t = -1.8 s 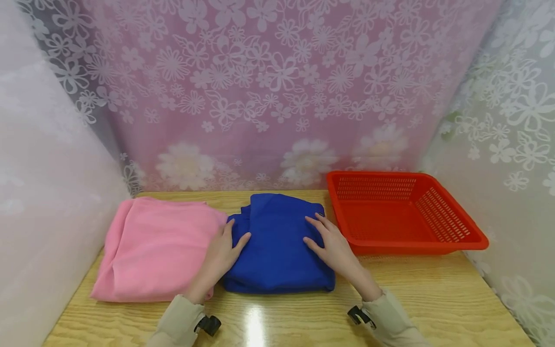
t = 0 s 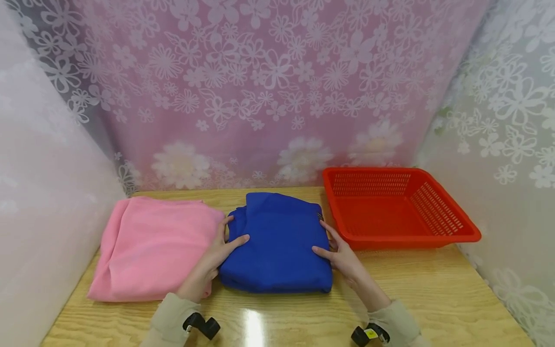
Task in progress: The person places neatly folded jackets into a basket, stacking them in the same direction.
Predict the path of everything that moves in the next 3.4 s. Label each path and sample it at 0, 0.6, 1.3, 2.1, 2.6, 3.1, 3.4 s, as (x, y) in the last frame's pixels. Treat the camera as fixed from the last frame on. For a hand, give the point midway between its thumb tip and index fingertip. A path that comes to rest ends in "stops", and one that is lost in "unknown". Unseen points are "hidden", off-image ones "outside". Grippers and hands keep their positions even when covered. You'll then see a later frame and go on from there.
folded blue jacket: (277, 242) (269, 226) (287, 205) (373, 178) (400, 191) (393, 203) (391, 202)
left hand: (247, 225) (233, 206) (250, 187) (330, 164) (360, 178) (362, 187) (367, 188)
right hand: (322, 233) (316, 215) (339, 193) (424, 170) (446, 180) (430, 190) (431, 193)

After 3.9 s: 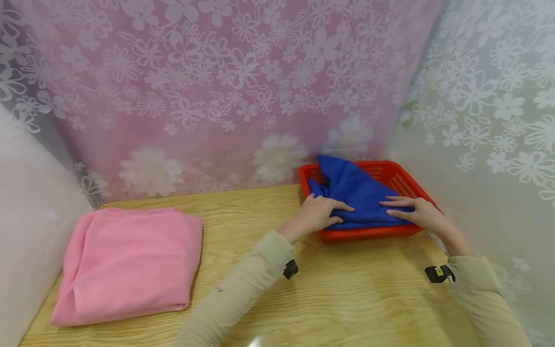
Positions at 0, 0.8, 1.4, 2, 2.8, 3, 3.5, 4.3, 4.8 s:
folded pink jacket: (132, 263) (132, 263) (132, 263) (132, 263) (132, 263) (132, 263) (130, 262) (137, 263) (149, 262)
left hand: (355, 216) (353, 216) (318, 203) (252, 199) (131, 229) (107, 238) (95, 259) (106, 260) (119, 260)
right hand: (390, 209) (380, 204) (344, 198) (281, 207) (214, 234) (202, 240) (174, 263) (183, 264) (196, 262)

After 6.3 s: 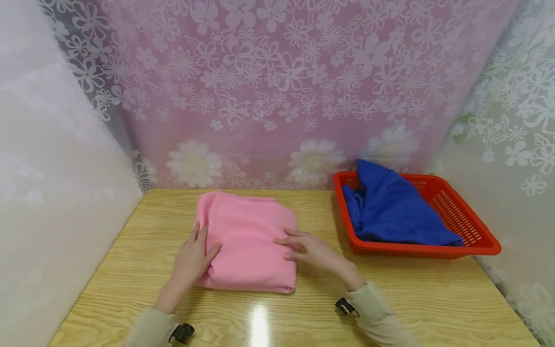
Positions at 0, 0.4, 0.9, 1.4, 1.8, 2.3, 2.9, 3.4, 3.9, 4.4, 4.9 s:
folded pink jacket: (246, 242) (264, 242) (271, 243) (271, 243) (270, 243) (270, 243) (270, 243) (270, 243) (267, 233) (273, 222) (296, 211)
left hand: (220, 233) (238, 233) (245, 234) (245, 234) (242, 234) (233, 230) (238, 226) (240, 226) (233, 215) (237, 205) (259, 192)
right hand: (285, 248) (304, 249) (313, 250) (314, 249) (322, 243) (323, 241) (319, 233) (317, 234) (317, 222) (325, 211) (351, 199)

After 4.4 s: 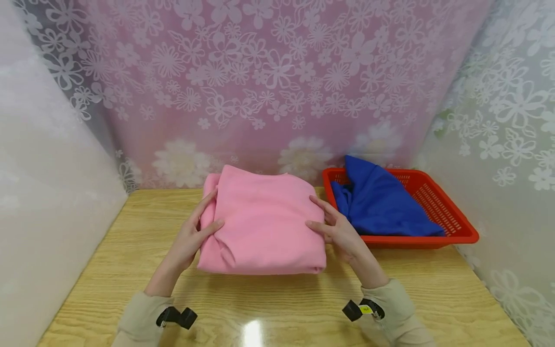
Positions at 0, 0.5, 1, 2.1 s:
folded pink jacket: (264, 221) (287, 208) (339, 192) (396, 196)
left hand: (227, 204) (249, 191) (297, 173) (366, 185)
right hand: (315, 208) (340, 195) (393, 177) (439, 185)

